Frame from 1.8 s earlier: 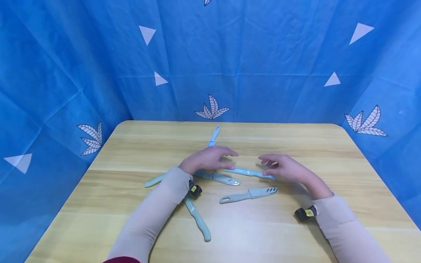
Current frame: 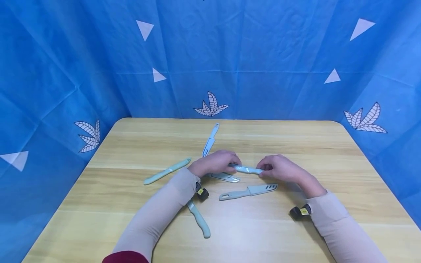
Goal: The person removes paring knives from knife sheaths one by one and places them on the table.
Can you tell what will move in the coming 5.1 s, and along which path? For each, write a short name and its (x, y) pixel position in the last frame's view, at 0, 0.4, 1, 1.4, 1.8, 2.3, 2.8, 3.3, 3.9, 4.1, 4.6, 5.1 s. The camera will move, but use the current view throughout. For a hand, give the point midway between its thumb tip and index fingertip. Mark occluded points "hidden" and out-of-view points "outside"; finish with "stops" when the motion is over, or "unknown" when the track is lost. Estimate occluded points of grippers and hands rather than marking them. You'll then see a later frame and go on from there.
blue-handled paring knife with cream blade: (255, 171) (255, 168) (254, 163) (254, 162) (256, 161) (260, 168) (259, 173) (259, 174) (260, 172) (259, 172) (263, 168) (264, 166)
narrow light blue knife sheath: (239, 169) (239, 166) (238, 162) (238, 161) (238, 158) (241, 162) (242, 167) (242, 167) (242, 166) (242, 165) (243, 159) (245, 157)
left hand: (237, 170) (237, 168) (239, 163) (239, 162) (242, 160) (244, 165) (244, 170) (244, 172) (245, 170) (245, 169) (247, 161) (245, 155)
right hand: (257, 173) (257, 170) (256, 165) (255, 164) (257, 163) (256, 166) (253, 173) (251, 173) (253, 172) (253, 172) (256, 168) (257, 165)

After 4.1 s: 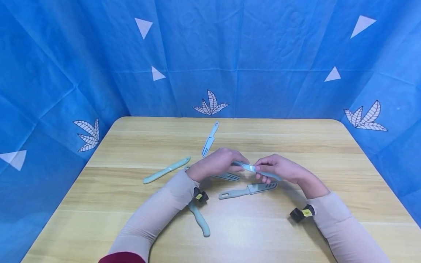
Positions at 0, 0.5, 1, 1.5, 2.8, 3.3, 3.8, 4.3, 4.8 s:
blue-handled paring knife with cream blade: (259, 171) (262, 167) (264, 165) (262, 164) (263, 168) (264, 168) stops
narrow light blue knife sheath: (241, 164) (243, 158) (244, 156) (243, 154) (244, 157) (244, 156) (243, 155) (242, 154) (241, 153)
left hand: (245, 168) (247, 160) (244, 154) (242, 150) (243, 152) (243, 151) (242, 151) stops

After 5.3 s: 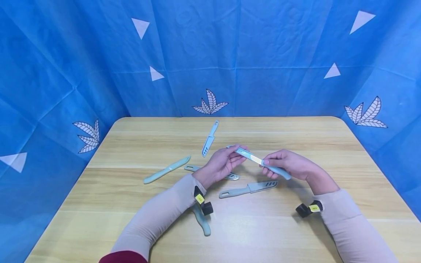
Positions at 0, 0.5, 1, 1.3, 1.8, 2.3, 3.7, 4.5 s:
blue-handled paring knife with cream blade: (267, 165) (268, 165) (269, 165) (269, 166) (273, 165) (277, 162) (286, 151) (289, 145)
narrow light blue knife sheath: (239, 150) (238, 150) (239, 150) (237, 149) (235, 147) (236, 147) (249, 144) (258, 142)
left hand: (238, 146) (237, 145) (237, 145) (235, 144) (232, 142) (234, 141) (248, 141) (257, 139)
right hand: (261, 166) (262, 166) (263, 167) (264, 167) (270, 167) (273, 165) (281, 151) (284, 145)

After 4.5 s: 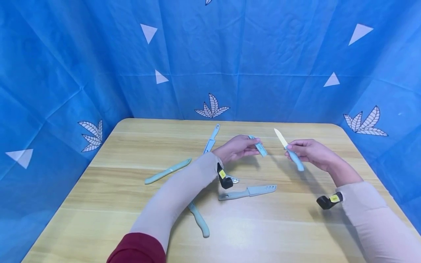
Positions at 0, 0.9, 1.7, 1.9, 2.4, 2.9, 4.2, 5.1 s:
narrow light blue knife sheath: (259, 145) (266, 145) (272, 148) (273, 149) (274, 151) (277, 154) (282, 156) (286, 157)
left hand: (258, 142) (266, 143) (272, 147) (273, 147) (274, 149) (277, 152) (280, 154) (284, 157)

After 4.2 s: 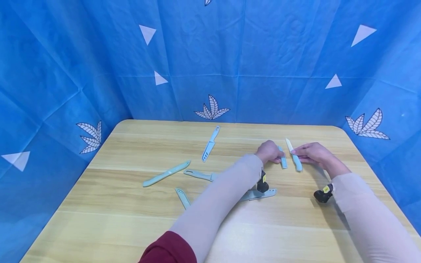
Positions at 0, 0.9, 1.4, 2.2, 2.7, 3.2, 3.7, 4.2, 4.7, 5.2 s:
left hand: (280, 156) (285, 159) (284, 159) (281, 158) (280, 153) (280, 155) (279, 161) (279, 179) (273, 188) (265, 196)
right hand: (291, 152) (291, 153) (291, 153) (293, 151) (296, 149) (295, 149) (293, 152) (289, 157) (286, 166) (281, 178)

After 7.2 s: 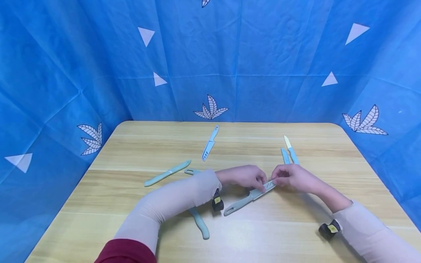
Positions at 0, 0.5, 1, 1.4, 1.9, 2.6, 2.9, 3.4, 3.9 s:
gray-green knife in slotted sheath: (252, 197) (253, 194) (251, 188) (251, 181) (251, 177) (251, 173) (249, 173) (245, 174) (242, 176)
left hand: (263, 191) (260, 184) (255, 176) (251, 166) (248, 161) (241, 156) (237, 157) (232, 161) (226, 166)
right hand: (271, 182) (268, 172) (261, 179) (254, 185) (252, 190) (254, 185) (252, 184) (249, 182) (246, 182)

